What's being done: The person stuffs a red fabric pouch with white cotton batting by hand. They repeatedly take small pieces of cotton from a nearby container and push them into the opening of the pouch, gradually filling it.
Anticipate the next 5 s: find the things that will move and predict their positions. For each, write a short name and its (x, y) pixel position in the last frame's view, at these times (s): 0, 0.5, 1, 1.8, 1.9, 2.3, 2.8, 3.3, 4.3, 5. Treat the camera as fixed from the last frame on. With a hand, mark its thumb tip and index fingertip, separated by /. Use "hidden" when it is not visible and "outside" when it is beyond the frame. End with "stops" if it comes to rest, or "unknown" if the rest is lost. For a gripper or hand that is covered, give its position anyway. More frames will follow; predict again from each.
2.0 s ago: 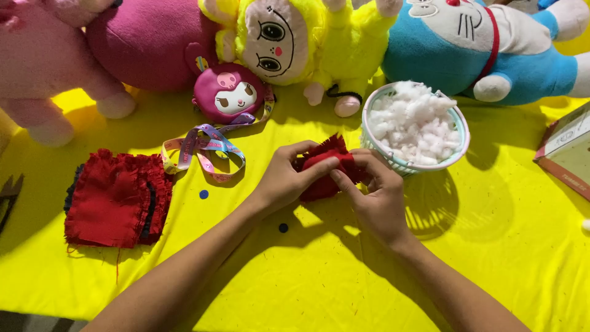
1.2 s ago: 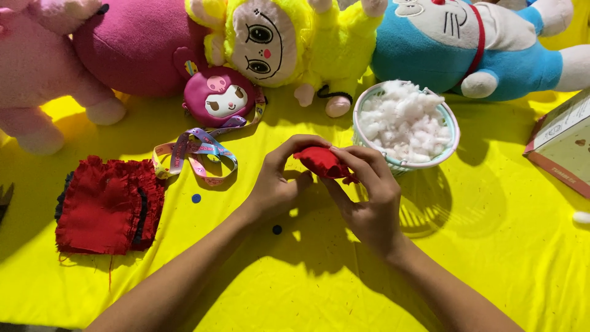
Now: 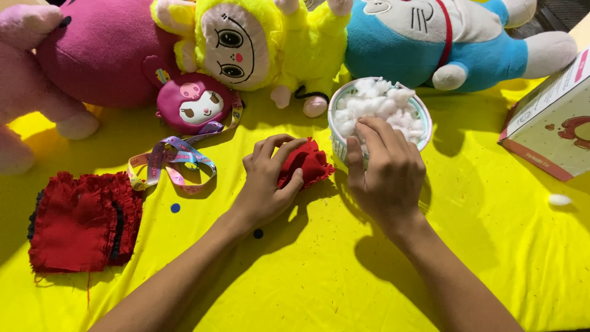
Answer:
red fabric pouch: (306, 164) (284, 171) (287, 163) stops
white cotton wad: (365, 132) (304, 153) (302, 160) (303, 173) (302, 172) (299, 169) (302, 168) (298, 169) (286, 172) (300, 174)
left hand: (301, 172)/(307, 140) (301, 166)/(297, 124) (303, 166)/(302, 146) (302, 171)/(306, 159) (300, 168)/(304, 157) (296, 165)/(300, 153) (303, 173)/(308, 151) (304, 176)/(311, 153) (303, 165)/(306, 166) (302, 175)/(305, 179)
right hand: (347, 137)/(355, 126) (306, 179)/(302, 175) (312, 171)/(310, 148) (314, 173)/(312, 157) (316, 171)/(313, 156) (320, 167)/(319, 154) (319, 168)/(317, 148) (312, 173)/(311, 153) (308, 175)/(306, 159) (323, 163)/(321, 152)

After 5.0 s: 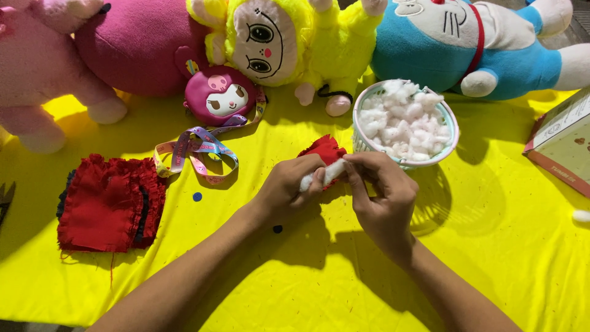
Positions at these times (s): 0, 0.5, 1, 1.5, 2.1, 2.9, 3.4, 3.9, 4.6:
white cotton wad: (324, 174) (323, 173) (330, 172) (325, 166) (328, 167) (330, 158) (336, 162) (342, 169) (363, 181)
left hand: (325, 176)/(326, 180) (326, 171)/(329, 161) (328, 176)/(326, 164) (326, 171)/(325, 158) (327, 172)/(332, 155) (307, 140)/(310, 141) (314, 157)/(315, 144) (326, 169)/(325, 154) (332, 173)/(332, 149)
right hand: (348, 165)/(347, 154) (338, 174)/(329, 159) (336, 170)/(339, 161) (332, 177)/(335, 165) (340, 171)/(333, 157) (340, 173)/(339, 156) (339, 173)/(338, 158) (334, 175)/(333, 162) (350, 170)/(336, 162)

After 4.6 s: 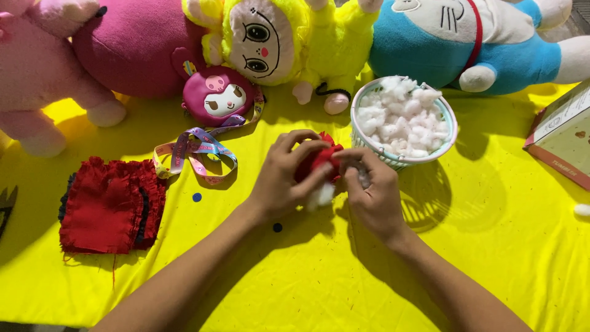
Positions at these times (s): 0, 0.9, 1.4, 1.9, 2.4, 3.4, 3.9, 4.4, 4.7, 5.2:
red fabric pouch: (318, 161) (309, 148) (311, 156) (312, 167) (311, 171) (298, 154) (305, 163) (308, 165) stops
white cotton wad: (361, 176) (342, 160) (346, 161) (345, 172) (343, 170) (340, 166) (338, 166) (343, 159) (333, 159) (339, 171)
white cotton tuft: (322, 195) (332, 221) stops
left hand: (330, 169)/(329, 145) (324, 164)/(306, 129) (317, 171)/(319, 145) (318, 180)/(325, 151) (326, 183)/(328, 157) (317, 162)/(311, 144) (327, 175)/(320, 152) (329, 180)/(324, 153) stops
right hand: (348, 166)/(334, 158) (337, 163)/(338, 146) (337, 158)/(334, 149) (340, 168)/(330, 159) (335, 171)/(327, 164) (329, 170)/(329, 151) (334, 170)/(333, 155) (340, 164)/(341, 143) (336, 164)/(332, 155) (330, 175)/(326, 163)

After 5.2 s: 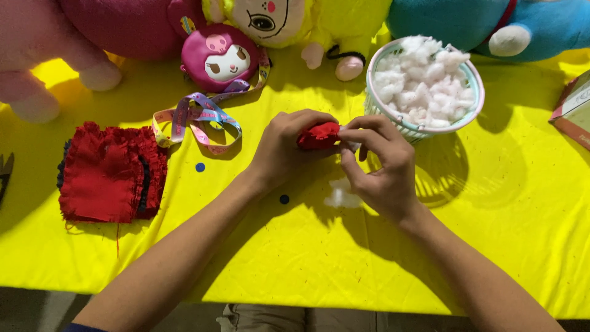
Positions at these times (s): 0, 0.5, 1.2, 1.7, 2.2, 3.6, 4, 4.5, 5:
red fabric pouch: (319, 136) (318, 139) (320, 137) (320, 147) (317, 149) (314, 146) (319, 155) (317, 151) (317, 151)
left hand: (336, 148)/(336, 121) (336, 151)/(336, 125) (340, 161)/(332, 129) (323, 115)/(328, 136) (320, 117)/(328, 128) (314, 108)/(322, 128) (321, 120)/(330, 132) (320, 110)/(326, 132) (319, 113)/(324, 135)
right hand: (340, 146)/(337, 133) (344, 142)/(348, 122) (343, 147)/(353, 122) (341, 138)/(338, 135) (333, 156)/(338, 118) (325, 165)/(342, 128) (317, 172)/(329, 125) (320, 165)/(338, 133) (323, 165)/(343, 126)

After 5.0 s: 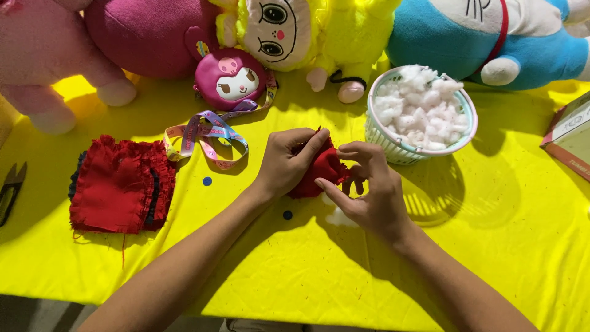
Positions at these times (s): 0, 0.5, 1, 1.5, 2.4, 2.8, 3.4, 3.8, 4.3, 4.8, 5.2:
red fabric pouch: (320, 168) (314, 173) (307, 151) (314, 153) (312, 138) (318, 148) (328, 167) (326, 155) (319, 162) (316, 160) (321, 167)
white cotton tuft: (340, 216) (340, 216) (340, 216) (340, 187) (360, 161) (350, 168) (355, 167) (368, 153) (353, 156) (345, 164) (345, 155)
left hand: (322, 132)/(327, 153) (326, 133)/(327, 157) (297, 109)/(308, 139) (326, 131)/(320, 140) (330, 147)/(308, 99) (333, 148)/(327, 131) (337, 205)/(348, 131) (339, 155)/(333, 138) (332, 152)/(327, 145) (331, 148)/(331, 141) (332, 145)/(333, 145)
right hand: (326, 182)/(346, 145) (322, 183)/(341, 164) (327, 176)/(347, 156) (326, 184)/(335, 175) (356, 164)/(348, 146) (343, 170)/(334, 149) (352, 166)/(339, 160) (367, 154)/(357, 136) (343, 162)/(346, 142) (338, 166)/(329, 161) (344, 161)/(346, 144)

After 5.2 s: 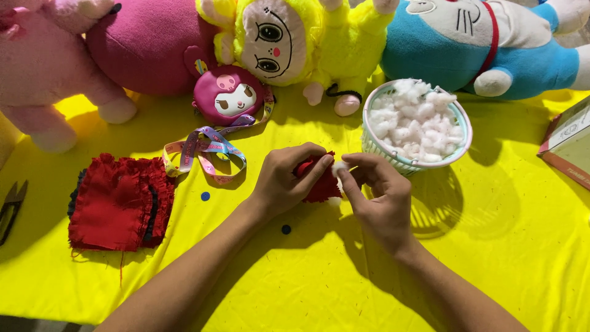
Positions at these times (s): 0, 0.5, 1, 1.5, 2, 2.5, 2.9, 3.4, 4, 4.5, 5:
red fabric pouch: (318, 179) (317, 178) (316, 175) (314, 178) (315, 181) (319, 176) (319, 178) (306, 165) (310, 196) stops
small white cotton tuft: (336, 199) (336, 199) (336, 199) (336, 199) (336, 199) (336, 199) (336, 199) (336, 199) (326, 166) (331, 173) (327, 174)
left hand: (328, 157)/(330, 158) (328, 156)/(329, 157) (324, 150)/(328, 153) (325, 148)/(330, 153) (327, 152)/(330, 160) (309, 144)/(322, 153) (322, 149)/(331, 154) (307, 130)/(315, 137) (329, 174)/(333, 167) (330, 184)/(333, 180) (329, 178)/(331, 177)
right hand: (341, 173)/(342, 157) (338, 181)/(339, 163) (329, 184)/(339, 157) (332, 182)/(341, 158) (321, 202)/(328, 170) (324, 193)/(343, 153) (319, 202)/(340, 146) (333, 185)/(346, 153) (342, 175)/(338, 158) (344, 169)/(340, 165) (352, 171)/(346, 168)

